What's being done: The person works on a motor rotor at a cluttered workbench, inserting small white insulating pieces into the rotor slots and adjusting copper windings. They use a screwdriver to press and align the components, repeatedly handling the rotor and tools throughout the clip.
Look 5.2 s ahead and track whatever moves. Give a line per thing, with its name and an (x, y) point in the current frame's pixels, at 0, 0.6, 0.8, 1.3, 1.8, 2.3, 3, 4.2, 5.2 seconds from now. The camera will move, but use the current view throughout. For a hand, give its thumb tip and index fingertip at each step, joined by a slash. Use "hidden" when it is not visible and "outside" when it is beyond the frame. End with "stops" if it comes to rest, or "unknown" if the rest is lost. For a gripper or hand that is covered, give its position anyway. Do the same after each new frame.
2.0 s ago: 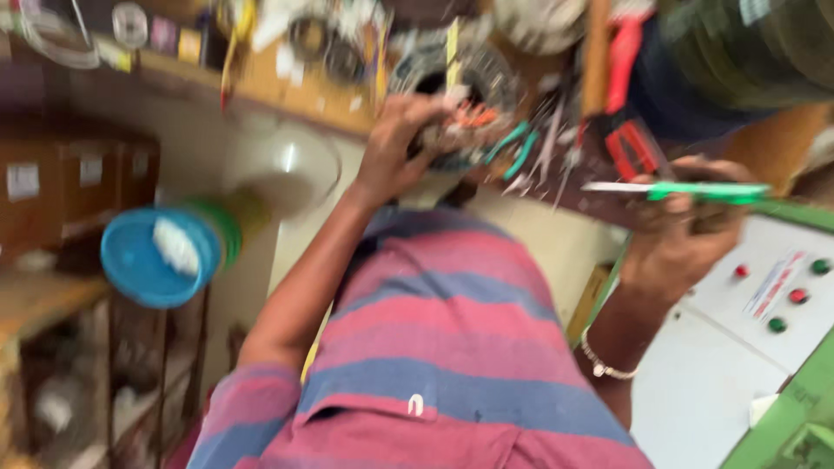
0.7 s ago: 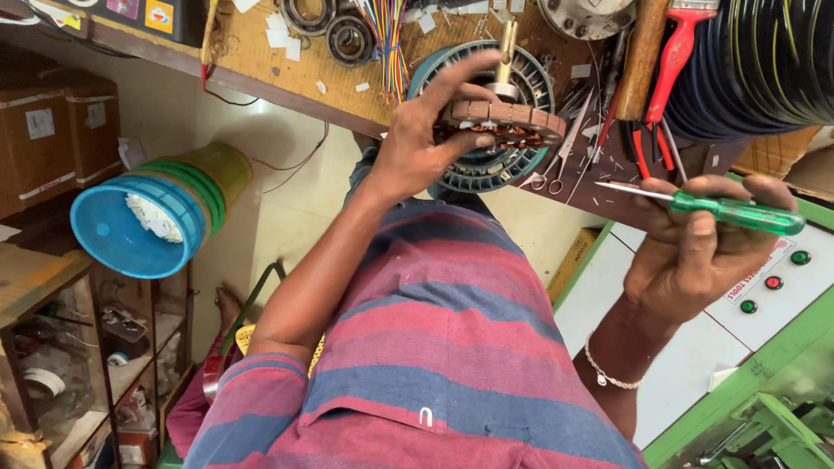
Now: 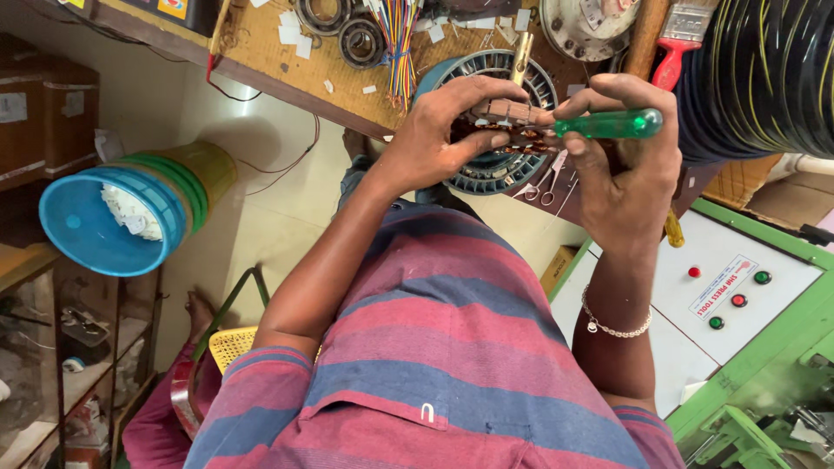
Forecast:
copper-wound motor rotor with shaft: (506, 120) (507, 115) (515, 118) (530, 127) (517, 119) (538, 156) (538, 153) (529, 139) (535, 116)
green-handled screwdriver: (593, 125) (585, 148) (621, 144) (611, 143) (556, 140) (576, 96) hidden (532, 36) (532, 36)
left hand: (504, 142)/(518, 91) (510, 137)/(519, 93) (511, 141)/(525, 84) (523, 149)/(554, 100) (517, 140)/(543, 98) (510, 161)/(543, 142) (515, 159)/(558, 136) (515, 154)/(533, 126) (281, 93)/(287, 53)
right hand: (565, 120)/(609, 82) (566, 150)/(601, 99) (596, 146)/(715, 95) (598, 144)/(675, 114) (555, 138)/(584, 115) (572, 121)/(593, 91) (543, 174)/(561, 127) (538, 165)/(554, 118) (573, 164)/(575, 148)

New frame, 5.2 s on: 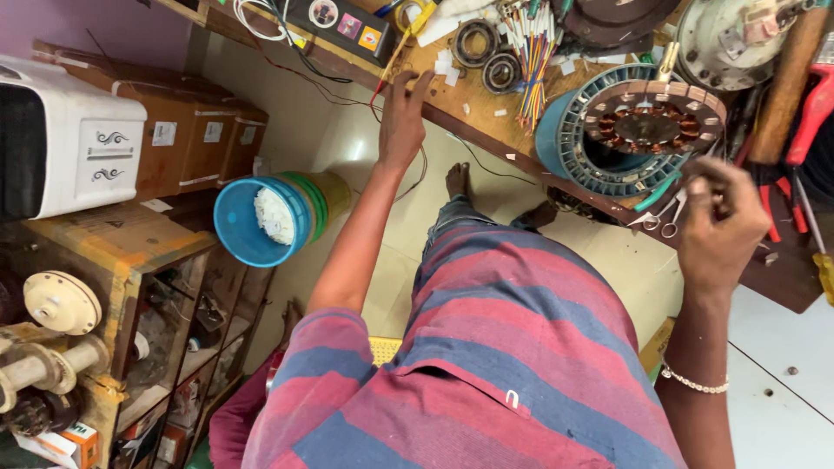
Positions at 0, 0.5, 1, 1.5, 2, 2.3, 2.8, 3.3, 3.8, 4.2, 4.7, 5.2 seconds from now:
steel scissors: (667, 212) (667, 212) (667, 212) (730, 215) (698, 240) (735, 255) (695, 239) (681, 236) (649, 228) (677, 218) (717, 201) (717, 201)
small white insulation paper piece: (425, 81) (425, 81) (425, 81) (474, 71) (585, 69) outside outside outside (772, 198) (712, 180) (702, 210) (710, 209)
left hand: (416, 110)/(429, 77) (409, 120)/(419, 82) (436, 86)/(431, 70) (436, 75)/(425, 56) (504, 66)/(506, 53) (662, 143)/(669, 136) (705, 178)/(702, 172) (701, 181)/(698, 174) (676, 176)/(674, 174) (627, 184)/(637, 168) (617, 211)/(619, 206) (607, 210)/(609, 207)
right hand: (698, 176)/(701, 160) (682, 240)/(676, 231) (690, 248)/(686, 238) (686, 241)/(700, 240) (660, 261)/(690, 247) (652, 296)/(669, 262) (619, 312)/(610, 250) (616, 308)/(607, 249) (599, 296)/(593, 257) (652, 242)/(673, 235) (624, 224)/(637, 203) (632, 217)/(637, 211)

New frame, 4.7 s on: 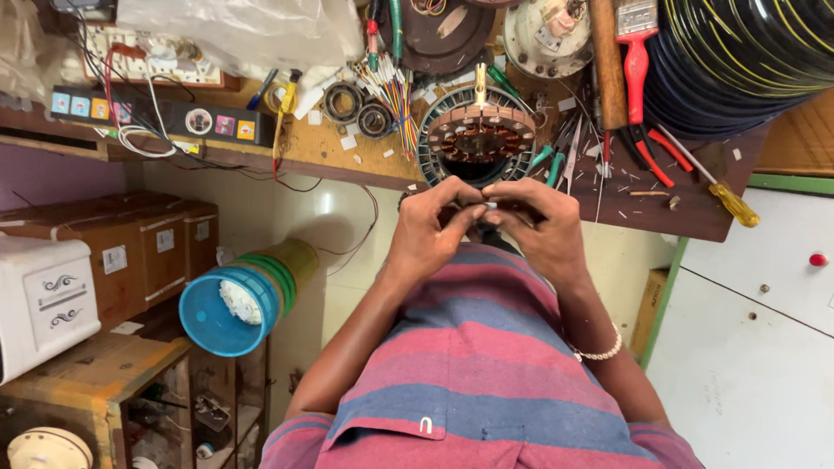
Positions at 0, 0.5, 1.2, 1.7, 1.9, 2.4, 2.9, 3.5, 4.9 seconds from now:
small white insulation paper piece: (490, 205) (477, 208) (486, 199) (479, 200) (470, 205) (462, 218) (461, 209) (473, 227) (494, 131)
left hand: (478, 208)/(479, 202) (471, 210)/(474, 205) (480, 206)/(478, 193) (474, 205)/(473, 193) (461, 210)/(459, 201) (456, 217)/(458, 215) (457, 212)/(449, 210) (464, 241)/(466, 217) (478, 139)/(486, 81)
right hand: (495, 214)/(496, 193) (490, 210)/(488, 204) (488, 197)/(489, 193) (484, 198)/(490, 185) (473, 206)/(480, 197) (467, 221)/(474, 213) (467, 207)/(468, 201) (479, 221)/(483, 217) (511, 135)/(499, 124)

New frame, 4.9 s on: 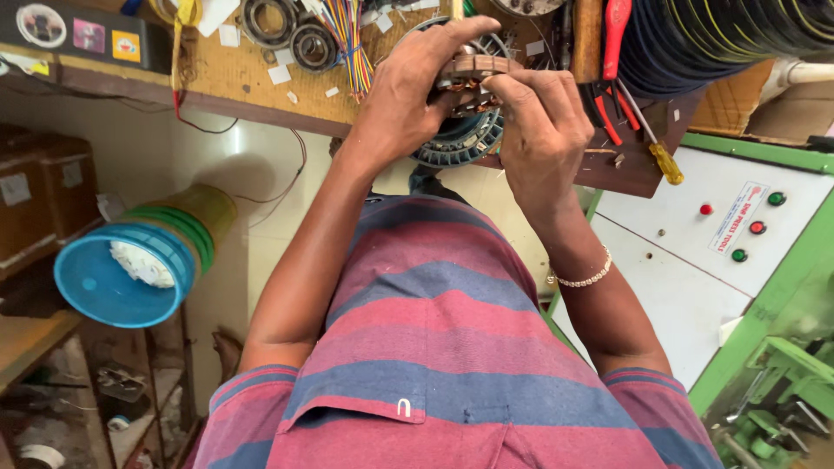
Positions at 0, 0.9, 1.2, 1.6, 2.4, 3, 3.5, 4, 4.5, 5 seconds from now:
copper-wound motor rotor with shaft: (474, 76) (478, 82) (470, 84) (466, 85) (471, 82) (469, 84) (461, 86) (475, 84) (463, 124) (451, 125)
small white insulation paper piece: (485, 86) (490, 92) (482, 97) (479, 100) (471, 91) (469, 94) (470, 94) hidden hidden hidden
left hand: (461, 93)/(485, 19) (470, 107)/(480, 48) (471, 106)/(476, 49) (469, 104)/(476, 70) (469, 104)/(474, 58) (464, 103)/(470, 66) (462, 105)/(468, 74) (469, 105)/(484, 67) (459, 156)/(464, 93) (449, 145)/(425, 115)
right hand: (504, 92)/(496, 78) (503, 94)/(507, 87) (498, 100)/(494, 91) (501, 96)/(492, 90) (494, 95)/(487, 90) (491, 96)/(487, 97) (493, 105)/(482, 101) (492, 102)/(480, 93) (467, 137)/(494, 91) (467, 151)/(474, 112)

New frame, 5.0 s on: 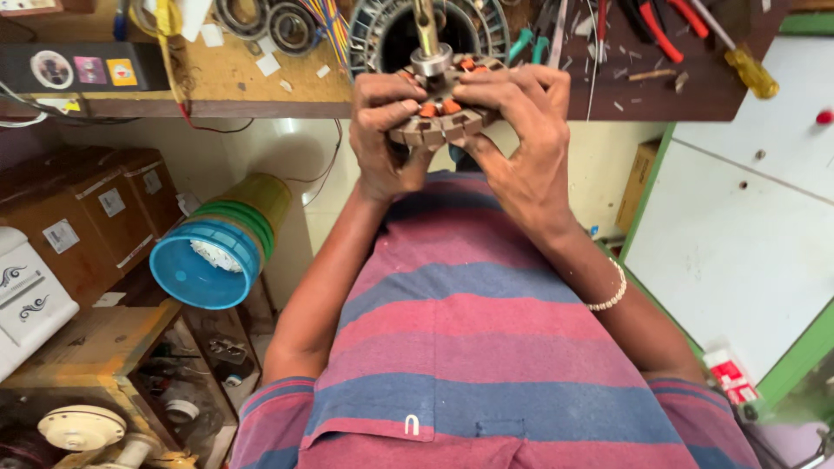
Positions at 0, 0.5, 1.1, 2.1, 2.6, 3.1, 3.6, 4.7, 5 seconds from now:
copper-wound motor rotor with shaft: (440, 111) (439, 104) (453, 48) (482, 21) (435, 45) (419, 39) (409, 55) (413, 56) (417, 43)
green-handled screwdriver: hidden hidden outside outside outside (526, 59) (484, 56) (476, 75) (496, 73)
left hand: (445, 132)/(407, 105) (439, 126)/(405, 106) (437, 80)/(407, 46) (468, 43)/outside (426, 66)/(413, 4) (423, 56)/(395, 13) (417, 84)/(392, 15) (423, 76)/(400, 27) (425, 68)/(397, 17)
right hand: (466, 136)/(464, 92) (454, 134)/(460, 97) (498, 94)/(529, 23) outside outside (524, 52)/(532, 28) (488, 59)/(473, 36) (475, 63)/(462, 45) (492, 68)/(480, 51)

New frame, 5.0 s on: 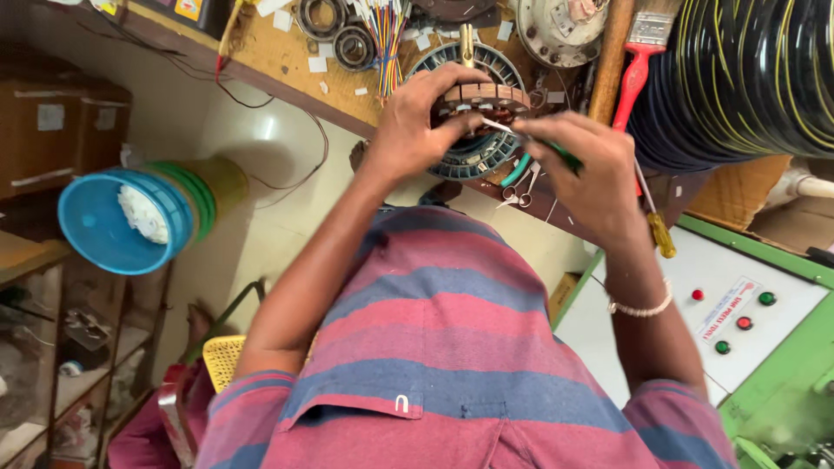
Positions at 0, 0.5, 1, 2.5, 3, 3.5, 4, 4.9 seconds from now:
copper-wound motor rotor with shaft: (482, 102) (497, 140) (497, 143) (489, 138) (489, 116) (481, 106) (467, 105) (489, 102)
green-handled screwdriver: (545, 145) (571, 201) (561, 200) (555, 181) (657, 176) (567, 85) (529, 72) (592, 78)
small white insulation paper piece: hidden hidden hidden (472, 147) (482, 118) hidden hidden hidden
left hand: (479, 122)/(478, 78) (490, 163)/(485, 133) (482, 173)/(498, 150) (464, 155)/(468, 129) (479, 141)/(477, 100) (473, 129)/(481, 81) (469, 125)/(477, 81) (466, 125)/(476, 81)
right hand: (533, 142)/(528, 127) (564, 203)/(557, 183) (554, 214)/(553, 187) (557, 190)/(564, 184) (658, 192)/(726, 178) (561, 120)/(669, 71) (527, 107)/(586, 50) (566, 99)/(649, 53)

